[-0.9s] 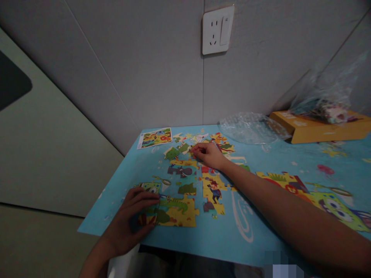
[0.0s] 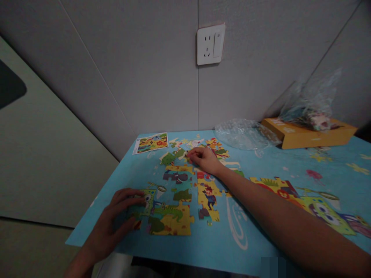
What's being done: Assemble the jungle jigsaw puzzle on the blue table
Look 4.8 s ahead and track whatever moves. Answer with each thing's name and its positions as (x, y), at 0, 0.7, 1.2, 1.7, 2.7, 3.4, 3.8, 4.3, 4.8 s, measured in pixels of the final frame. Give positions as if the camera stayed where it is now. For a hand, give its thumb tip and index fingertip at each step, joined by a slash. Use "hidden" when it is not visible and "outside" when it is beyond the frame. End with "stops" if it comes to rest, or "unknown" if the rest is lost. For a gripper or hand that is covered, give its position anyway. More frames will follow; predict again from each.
red-leaf corner puzzle piece: (136, 224) (136, 224) (136, 224) (139, 211) (171, 195) (166, 194) (161, 195) (153, 196) (143, 197)
teal puzzle piece with green bush: (182, 195) (182, 195) (182, 195) (182, 195) (182, 195) (182, 195) (182, 195) (172, 194) (163, 193)
crocodile puzzle section: (170, 220) (170, 220) (170, 220) (170, 220) (170, 220) (170, 220) (160, 221) (166, 221) (167, 219)
hippo puzzle section: (177, 175) (177, 175) (177, 175) (177, 175) (177, 175) (177, 175) (180, 174) (171, 176) (163, 177)
green treetop puzzle piece: (168, 159) (168, 159) (168, 159) (168, 159) (168, 159) (168, 159) (164, 158) (164, 160) (151, 159)
left hand: (135, 214)/(144, 200) (172, 164)/(176, 161) (154, 183)/(157, 170) (139, 211)/(146, 192) (169, 194)/(174, 187) (167, 152)/(166, 160) (179, 188)/(188, 183) (181, 192)/(193, 184) (166, 188)/(171, 181)
right hand: (191, 157)/(187, 158) (191, 157)/(188, 157) (191, 158)/(187, 160) (192, 159)/(187, 159) (192, 159)/(187, 159) (191, 160)/(187, 161) (161, 230)/(165, 222) (171, 232)/(172, 212) (171, 232)/(176, 210)

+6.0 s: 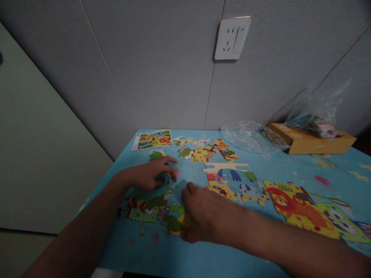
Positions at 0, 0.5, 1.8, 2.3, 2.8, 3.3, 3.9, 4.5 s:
red-leaf corner puzzle piece: (138, 204) (138, 204) (135, 210) (135, 219) stops
teal puzzle piece with green bush: (157, 202) (156, 205) (155, 209) (156, 218) stops
hippo puzzle section: (161, 180) (160, 181) (158, 183) (154, 192) stops
left hand: (158, 182)/(174, 183) (158, 185)/(178, 181) (159, 188)/(171, 175) (162, 195)/(174, 181) (162, 195)/(174, 180) (164, 195)/(174, 180) (163, 196)/(173, 181) (172, 215)/(186, 175)
right hand: (185, 241)/(186, 206) (178, 242)/(177, 206) (179, 243)/(176, 205) (178, 241)/(176, 205) (179, 234)/(179, 205) (180, 234)/(178, 206) (179, 233)/(178, 204) (178, 236)/(178, 204)

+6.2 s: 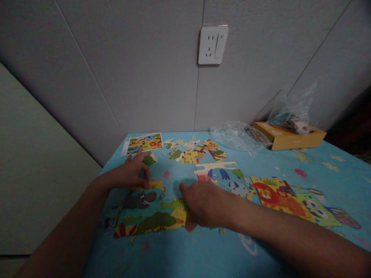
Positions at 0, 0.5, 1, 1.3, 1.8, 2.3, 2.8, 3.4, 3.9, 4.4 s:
red-leaf corner puzzle piece: (126, 230) (126, 230) (137, 213) (137, 214) (137, 214) (137, 214) (137, 214) (137, 231) (138, 235) (138, 235)
teal puzzle piece with green bush: (149, 222) (149, 222) (157, 211) (158, 211) (158, 211) (158, 211) (158, 211) (159, 228) stops
crocodile puzzle section: (178, 212) (178, 214) (184, 207) (189, 207) (189, 207) (189, 207) (189, 207) (195, 222) stops
hippo puzzle section: (142, 198) (142, 199) (153, 189) (154, 188) (154, 188) (154, 188) (153, 190) (153, 202) stops
elephant and monkey puzzle section: (221, 181) (221, 181) (222, 178) (225, 185) (226, 186) (227, 186) (227, 183) (225, 176) stops
left hand: (146, 186)/(145, 183) (155, 186)/(151, 184) (163, 177)/(160, 176) (163, 169)/(162, 168) (165, 172)/(161, 174) (166, 175)/(161, 177) (166, 185)/(160, 179) (168, 193)/(161, 186) (165, 172)/(159, 168) (156, 165)/(148, 160)
right hand: (188, 229)/(183, 197) (188, 234)/(184, 197) (196, 225)/(192, 194) (215, 169)/(211, 159) (217, 191)/(210, 167) (228, 205)/(211, 172) (227, 198)/(212, 170) (225, 187)/(215, 163) (224, 186)/(215, 163) (221, 183)/(215, 163)

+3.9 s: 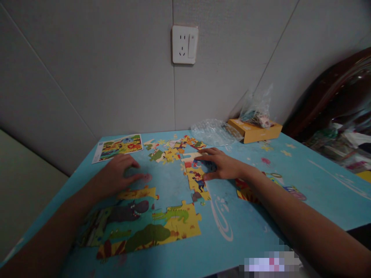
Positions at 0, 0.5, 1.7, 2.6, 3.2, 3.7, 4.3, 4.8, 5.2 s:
green treetop puzzle piece: (127, 163) (128, 164) (145, 174) hidden hidden hidden hidden hidden hidden
yellow puzzle piece with brown stripe: hidden hidden (179, 147) (180, 148) (177, 150) (162, 155) (162, 160) (163, 165) (162, 166)
left hand: (143, 174)/(137, 171) (134, 168)/(126, 164) (143, 154)/(142, 157) (163, 179)/(171, 168) (154, 164)/(165, 162) (162, 159)/(160, 161) (157, 163)/(162, 150) (160, 165)/(167, 158) (161, 167)/(163, 161)
right hand: (204, 181)/(195, 160) (201, 178)/(195, 160) (193, 175)/(191, 169) (179, 156)/(180, 140) (180, 154)/(181, 138) (168, 156)/(166, 151) (183, 148)/(184, 146) (183, 140)/(185, 137) (179, 134)/(182, 132)

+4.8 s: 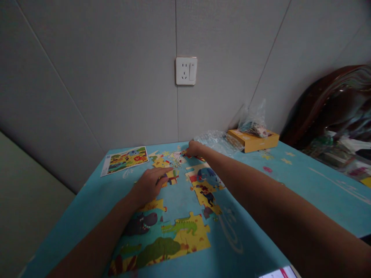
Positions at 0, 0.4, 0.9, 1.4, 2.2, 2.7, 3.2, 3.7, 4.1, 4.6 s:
yellow puzzle piece with brown stripe: (170, 177) (169, 177) (171, 172) (172, 173) (169, 177) (165, 174) (162, 176) (163, 178) (166, 179) (171, 183)
orange and red puzzle piece: (188, 153) (189, 153) (188, 171) (187, 173) (184, 177) (181, 174) (178, 176) (179, 178) (182, 178) (186, 183)
left hand: (167, 177)/(173, 170) (167, 179)/(169, 173) (167, 170)/(164, 173) (173, 177)/(170, 171) (175, 179)/(171, 176) (171, 175)/(165, 172) (169, 175)/(163, 171) (169, 178)/(166, 169) (171, 177)/(168, 169) (176, 182)/(171, 174)
right hand: (186, 152)/(188, 149) (183, 146)/(186, 144) (188, 170)/(193, 165) (187, 171)/(191, 168) (183, 176)/(187, 172) (191, 165)/(188, 163) (197, 170)/(193, 166) (193, 193)/(191, 189) (192, 184)/(191, 180) (185, 196)/(178, 179)

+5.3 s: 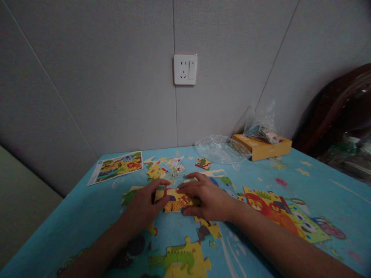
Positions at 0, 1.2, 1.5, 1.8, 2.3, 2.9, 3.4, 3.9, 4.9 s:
yellow puzzle piece with brown stripe: (166, 200) (170, 202) (170, 202) (171, 203) stops
left hand: (170, 196)/(170, 186) (169, 205)/(175, 203) (166, 205)/(181, 207) (171, 211)/(182, 207) (173, 210)/(181, 208) (175, 210)/(183, 211) (175, 217)/(192, 209) (174, 209)/(180, 208) (172, 207)/(178, 208)
right hand: (184, 218)/(177, 193) (190, 194)/(180, 191) (187, 209)/(182, 191) (187, 209)/(183, 191) (187, 210)/(185, 193) (196, 193)/(188, 192) (196, 188)/(188, 186) (194, 188)/(187, 186) (189, 190)/(186, 183)

